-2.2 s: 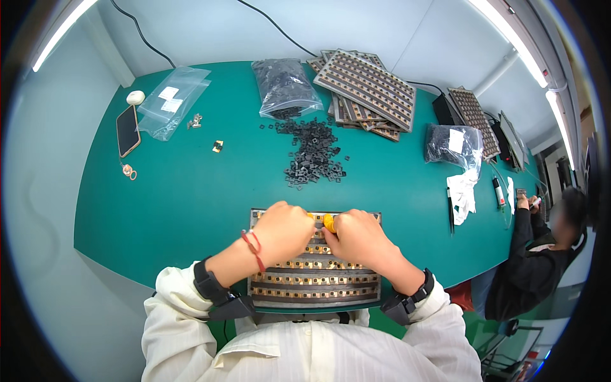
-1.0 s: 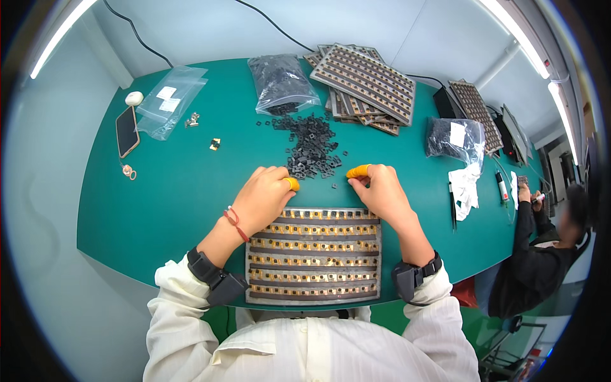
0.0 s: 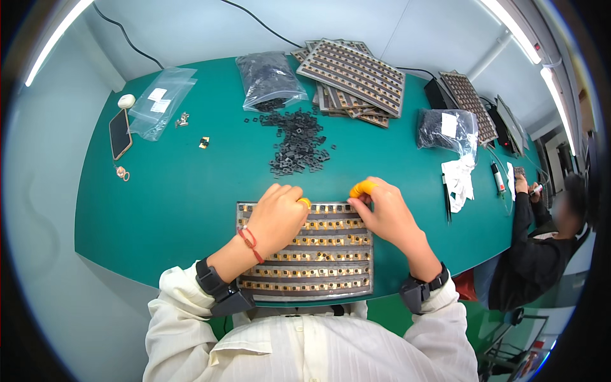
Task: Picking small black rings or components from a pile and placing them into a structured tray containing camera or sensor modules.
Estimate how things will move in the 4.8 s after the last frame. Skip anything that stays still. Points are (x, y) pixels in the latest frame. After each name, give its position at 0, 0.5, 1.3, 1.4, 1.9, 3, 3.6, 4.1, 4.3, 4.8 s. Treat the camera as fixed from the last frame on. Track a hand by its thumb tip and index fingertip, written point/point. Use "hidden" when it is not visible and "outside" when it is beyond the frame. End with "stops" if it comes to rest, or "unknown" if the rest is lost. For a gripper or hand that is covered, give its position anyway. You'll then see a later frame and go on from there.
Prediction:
small black square ring: (349, 198) (360, 220) hidden hidden hidden hidden hidden hidden hidden hidden
small black square ring: hidden hidden hidden hidden (319, 182) (347, 200) (353, 223) hidden hidden hidden
small black square ring: hidden hidden hidden hidden (277, 180) (245, 219) hidden hidden hidden hidden
left hand: (309, 214)/(300, 210) (318, 232)/(296, 230) (283, 184)/(273, 179) (280, 182)/(273, 179) (273, 183)/(271, 173) (244, 223)/(241, 217) (250, 240)/(230, 244) (278, 182)/(270, 172) (286, 181)/(277, 176) (279, 186)/(270, 183)
right hand: (352, 202)/(356, 197) (363, 226)/(368, 220) (347, 191)/(351, 182) (331, 174)/(335, 165) (332, 182)/(330, 172) (347, 200)/(350, 194) (358, 229)/(364, 224) (356, 231)/(374, 240) (346, 202)/(352, 198) (315, 182)/(315, 175)

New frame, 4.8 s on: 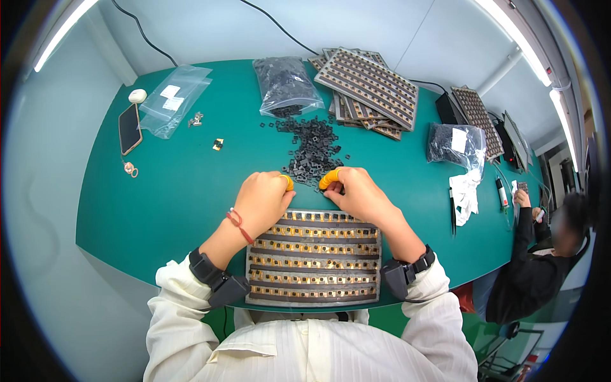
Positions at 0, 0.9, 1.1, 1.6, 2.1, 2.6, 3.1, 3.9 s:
small black square ring: (322, 191) (345, 203) (364, 226) hidden hidden hidden hidden hidden
small black square ring: hidden (286, 186) (285, 186) (266, 217) hidden hidden hidden hidden
small black square ring: hidden hidden hidden hidden hidden hidden (322, 192) (341, 215)
small black square ring: hidden hidden hidden hidden hidden hidden (291, 186) (273, 224)
left hand: (292, 192)/(283, 189) (284, 190)/(279, 182) (282, 188)/(278, 187) (262, 219)/(261, 215) (270, 247)/(251, 247) (286, 193)/(281, 182) (286, 188)/(285, 181) (272, 227)/(268, 222)
right hand: (327, 190)/(327, 183) (348, 207)/(352, 202) (368, 228)/(371, 223) (357, 242)/(370, 249) (349, 216)/(357, 213) (319, 194)/(323, 185) (330, 195)/(333, 188) (344, 219)/(348, 213)

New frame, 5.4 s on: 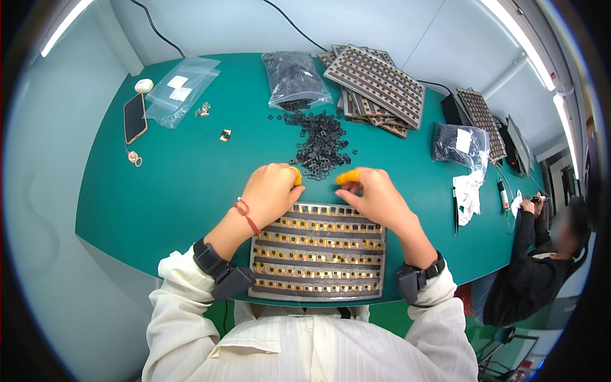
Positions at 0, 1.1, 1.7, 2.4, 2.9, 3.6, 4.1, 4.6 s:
small black square ring: hidden (330, 192) (336, 190) (353, 229) hidden hidden hidden hidden
small black square ring: hidden (295, 179) (281, 207) (291, 228) hidden hidden hidden hidden
small black square ring: hidden (326, 192) (326, 192) (326, 192) (326, 192) (326, 192) (326, 192) (340, 228)
small black square ring: hidden hidden hidden hidden hidden (305, 178) (297, 214) hidden
left hand: (300, 188)/(292, 182) (292, 182)/(291, 174) (278, 208)/(276, 203) (290, 233)/(278, 233) (295, 226)/(267, 231) (301, 181)/(298, 175) (294, 217)/(291, 213) (306, 245)/(283, 244)
right hand: (338, 194)/(344, 189) (342, 185)/(344, 178) (340, 192)/(341, 185) (357, 233)/(359, 226) (341, 241)/(360, 250) (337, 192)/(340, 187) (328, 196)/(332, 189) (346, 233)/(350, 227)

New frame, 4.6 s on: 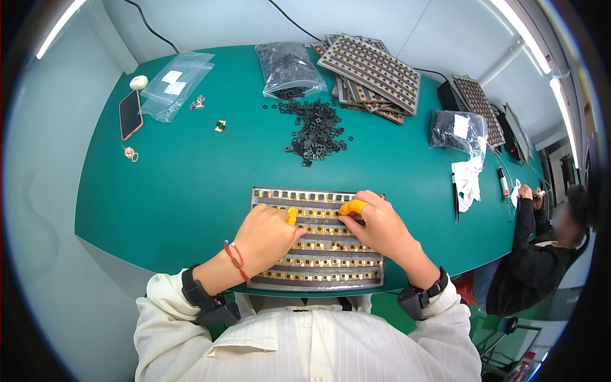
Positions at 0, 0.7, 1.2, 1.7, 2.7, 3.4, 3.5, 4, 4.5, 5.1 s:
small black square ring: hidden hidden (295, 173) (298, 170) (306, 213) hidden hidden hidden hidden hidden
small black square ring: hidden hidden hidden hidden hidden hidden hidden (289, 169) (289, 171) (316, 211)
left hand: (305, 234)/(282, 233) (307, 175)/(299, 164) (283, 162)/(279, 158) (297, 173)/(291, 169) (305, 219)/(297, 215) (296, 180)/(290, 170) (290, 159)/(284, 146) (287, 171)/(283, 165) (286, 174)/(281, 171) (313, 215)/(307, 212)
right hand: (345, 220)/(349, 214) (336, 215)/(349, 213) (315, 176)/(324, 170) (329, 175)/(335, 172) (333, 178)/(336, 172) (322, 231)/(342, 234) (323, 229)/(344, 229) (309, 169)/(316, 162) (326, 169)/(327, 165) (326, 188)/(330, 181)

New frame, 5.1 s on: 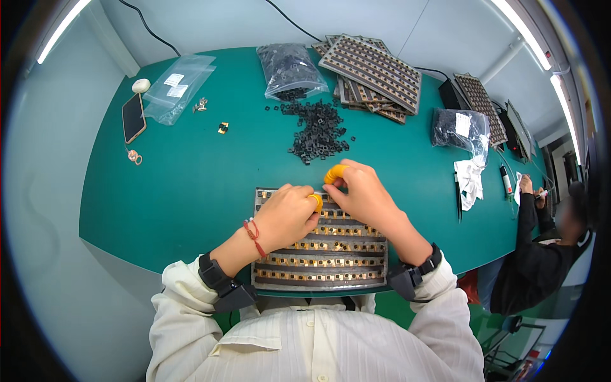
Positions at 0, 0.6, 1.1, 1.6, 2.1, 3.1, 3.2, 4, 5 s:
small black square ring: (325, 184) (320, 216) hidden hidden hidden hidden hidden hidden hidden
small black square ring: hidden hidden hidden (296, 174) (298, 172) (262, 223) (259, 225) hidden hidden
small black square ring: hidden hidden hidden hidden (313, 177) (379, 224) (383, 229) hidden hidden
left hand: (316, 215)/(310, 213) (315, 224)/(300, 219) (305, 172)/(302, 167) (284, 174)/(283, 169) (300, 173)/(292, 170) (261, 228)/(258, 221) (257, 230)/(254, 225) (285, 172)/(277, 161) (285, 171)/(281, 166)
right hand: (328, 188)/(332, 181) (322, 223)/(336, 223) (324, 195)/(333, 195) (308, 170)/(313, 167) (319, 176)/(323, 170) (380, 228)/(384, 220) (386, 234)/(391, 227) (379, 246)/(400, 253) (313, 167)/(317, 162)

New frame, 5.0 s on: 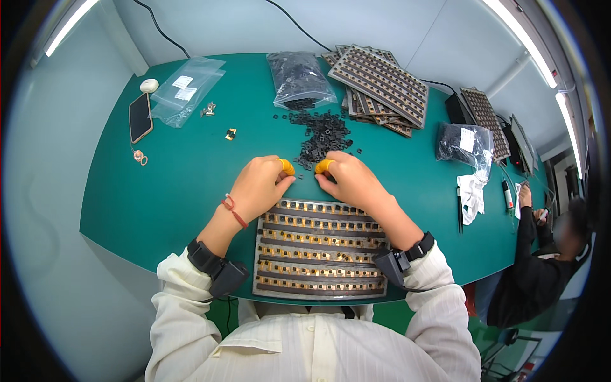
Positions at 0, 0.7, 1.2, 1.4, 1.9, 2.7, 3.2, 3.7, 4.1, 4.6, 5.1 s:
small black square ring: (301, 177) (288, 196) (278, 212) (271, 231) hidden hidden hidden hidden hidden hidden hidden
small black square ring: hidden (330, 183) (340, 181) (342, 183) (378, 241) hidden hidden hidden hidden hidden hidden
small black square ring: hidden hidden hidden hidden hidden hidden (306, 184) (304, 187) (302, 189) (288, 233) hidden
small black square ring: hidden hidden hidden hidden hidden hidden hidden (323, 190) (320, 191) (344, 215) (358, 243)
left hand: (292, 180)/(288, 175) (305, 176)/(298, 172) (276, 214)/(272, 208) (268, 234)/(266, 229) (278, 251)/(259, 251) (330, 187)/(327, 175) (290, 183)/(288, 171) (307, 186)/(300, 178) (300, 192)/(294, 187) (285, 238)/(282, 232) (287, 252)/(264, 250)
right hand: (320, 177)/(324, 172) (339, 184)/(342, 177) (342, 184)/(344, 177) (345, 186)/(348, 180) (383, 243)/(385, 235) (372, 238)/(386, 238) (335, 171)/(339, 166) (348, 187)/(346, 178) (326, 193)/(330, 186) (349, 220)/(353, 212) (360, 249)/(368, 242)

